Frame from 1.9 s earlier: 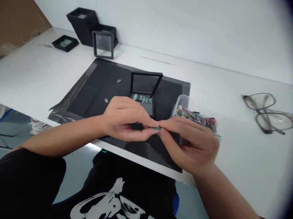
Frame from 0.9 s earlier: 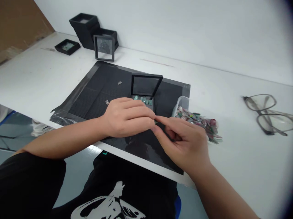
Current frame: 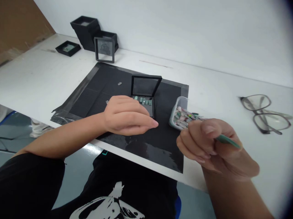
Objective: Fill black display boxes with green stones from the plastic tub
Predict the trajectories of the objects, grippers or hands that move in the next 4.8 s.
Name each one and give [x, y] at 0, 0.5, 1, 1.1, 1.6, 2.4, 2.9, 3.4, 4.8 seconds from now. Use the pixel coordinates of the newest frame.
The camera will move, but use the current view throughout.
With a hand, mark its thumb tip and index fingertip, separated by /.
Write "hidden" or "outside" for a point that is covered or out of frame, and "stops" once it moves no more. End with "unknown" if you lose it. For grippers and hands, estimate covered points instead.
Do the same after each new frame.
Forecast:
glossy green stone: [228, 141] [148, 149] [142, 113] [143, 111] [146, 109] [143, 109] [141, 109] hidden hidden
left hand: [152, 124]/[153, 124] [150, 112]/[150, 113] [145, 97]/[142, 98] [142, 93]/[142, 96] [141, 100]/[144, 101] [133, 110]/[133, 110] [136, 109]/[135, 107] [147, 114]/[148, 106] [158, 126]/[158, 127]
right hand: [209, 139]/[199, 139] [153, 150]/[143, 145] [147, 118]/[143, 111] [147, 115]/[143, 108] [145, 112]/[144, 110] [145, 111]/[144, 109] [145, 112]/[143, 110] [155, 117]/[154, 106] [207, 116]/[205, 119]

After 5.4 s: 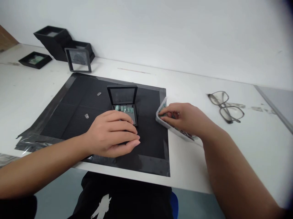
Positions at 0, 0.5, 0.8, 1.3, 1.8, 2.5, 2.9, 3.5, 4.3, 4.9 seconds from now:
dark green stone: hidden [175, 111] [178, 110] [178, 110] [162, 115] hidden hidden hidden hidden hidden
pale green stone: hidden hidden hidden hidden hidden hidden hidden hidden [176, 108] [204, 130]
right hand: [162, 118]/[160, 118] [178, 114]/[177, 112] [182, 112]/[182, 110] [181, 112]/[183, 112] [165, 118]/[164, 115] [165, 116]/[165, 118] [172, 112]/[170, 113] [170, 117]/[169, 117] [177, 106]/[174, 107] [197, 130]/[203, 127]

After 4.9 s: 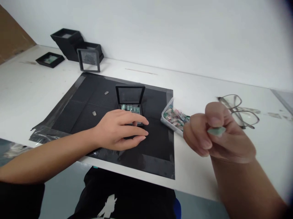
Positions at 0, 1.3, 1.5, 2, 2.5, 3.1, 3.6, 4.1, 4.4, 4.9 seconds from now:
pale green stone: [217, 131] hidden hidden [136, 126] [139, 119] hidden hidden hidden hidden hidden
left hand: [142, 137]/[145, 134] [142, 139]/[142, 132] [142, 138]/[143, 134] [119, 121]/[128, 128] [115, 121]/[124, 130] [116, 120]/[126, 128] [120, 120]/[128, 128] [122, 121]/[130, 129] [126, 127]/[138, 131] [131, 136]/[146, 140]
right hand: [208, 131]/[216, 128] [144, 138]/[138, 128] [142, 137]/[137, 129] [139, 128]/[136, 122] [136, 121]/[135, 115] [139, 123]/[134, 118] [136, 119]/[135, 116] [139, 122]/[139, 113] [193, 108]/[193, 108] [183, 126]/[180, 121]

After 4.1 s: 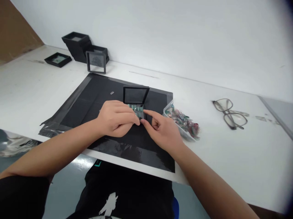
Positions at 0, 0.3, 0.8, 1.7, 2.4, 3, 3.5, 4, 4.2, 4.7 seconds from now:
pale green stone: hidden hidden hidden [186, 115] [205, 112] [213, 146] [185, 142] [170, 142] [156, 143] [153, 142]
left hand: [131, 117]/[138, 124] [134, 122]/[145, 126] [138, 130]/[153, 134] [141, 132]/[154, 135] [141, 133]/[154, 136] [142, 135]/[152, 136] [141, 130]/[151, 131] [146, 134]/[157, 130] [151, 146]/[158, 139] [151, 147]/[154, 139]
right hand: [144, 120]/[143, 112] [192, 108]/[192, 109] [183, 125]/[180, 121] [188, 116]/[185, 116] [202, 114]/[206, 109] [207, 148]/[216, 143] [181, 142]/[187, 137] [169, 142]/[170, 138] [157, 139]/[154, 139] [150, 139]/[148, 140]

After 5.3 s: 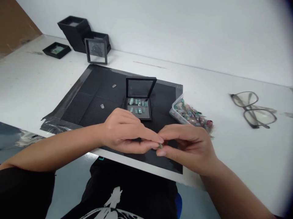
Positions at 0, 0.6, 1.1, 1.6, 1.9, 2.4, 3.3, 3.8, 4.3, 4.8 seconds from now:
pale green stone: [160, 145] [163, 132] [162, 128] [164, 118] [150, 113] [150, 108] [148, 111] stops
small clear plastic piece: hidden hidden hidden [138, 95] [137, 92] [141, 98] [108, 65] [110, 80] hidden hidden
left hand: [161, 148]/[163, 140] [159, 138]/[165, 124] [159, 135]/[162, 123] [143, 103]/[139, 91] [139, 99]/[136, 89] [140, 102]/[140, 95] [110, 69]/[107, 64] [111, 83]/[109, 80] [123, 78]/[122, 74] [132, 84]/[132, 89]
right hand: [156, 154]/[154, 145] [160, 137]/[161, 136] [160, 134]/[161, 135] [162, 123]/[162, 125] [150, 115]/[151, 119] [151, 111]/[154, 115] [151, 111]/[152, 113] [149, 111]/[147, 112] [149, 112]/[146, 111] [147, 111]/[145, 109]

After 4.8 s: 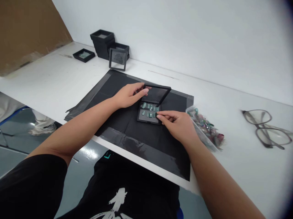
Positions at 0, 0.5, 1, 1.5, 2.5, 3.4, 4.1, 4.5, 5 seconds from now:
black hinged display box: [152, 103] [151, 103] [151, 109] [154, 110] [155, 104] [84, 55] [82, 47] [81, 45] [80, 45]
pale green stone: [157, 114] [156, 114] [157, 120] hidden hidden hidden hidden hidden hidden
left hand: [149, 89]/[147, 94] [148, 89]/[145, 96] [151, 98]/[153, 94] [143, 130]/[156, 115] [151, 116]/[157, 112] [88, 60]/[88, 57] [83, 55]/[80, 51] [79, 49]/[82, 51] [118, 62]/[111, 63]
right hand: [159, 115]/[156, 114] [158, 116]/[156, 114] [162, 112]/[160, 112] [156, 118]/[157, 121] [157, 115]/[156, 115] [152, 120]/[152, 106] [153, 118]/[150, 113] [152, 120]/[150, 116] [152, 120]/[149, 116]

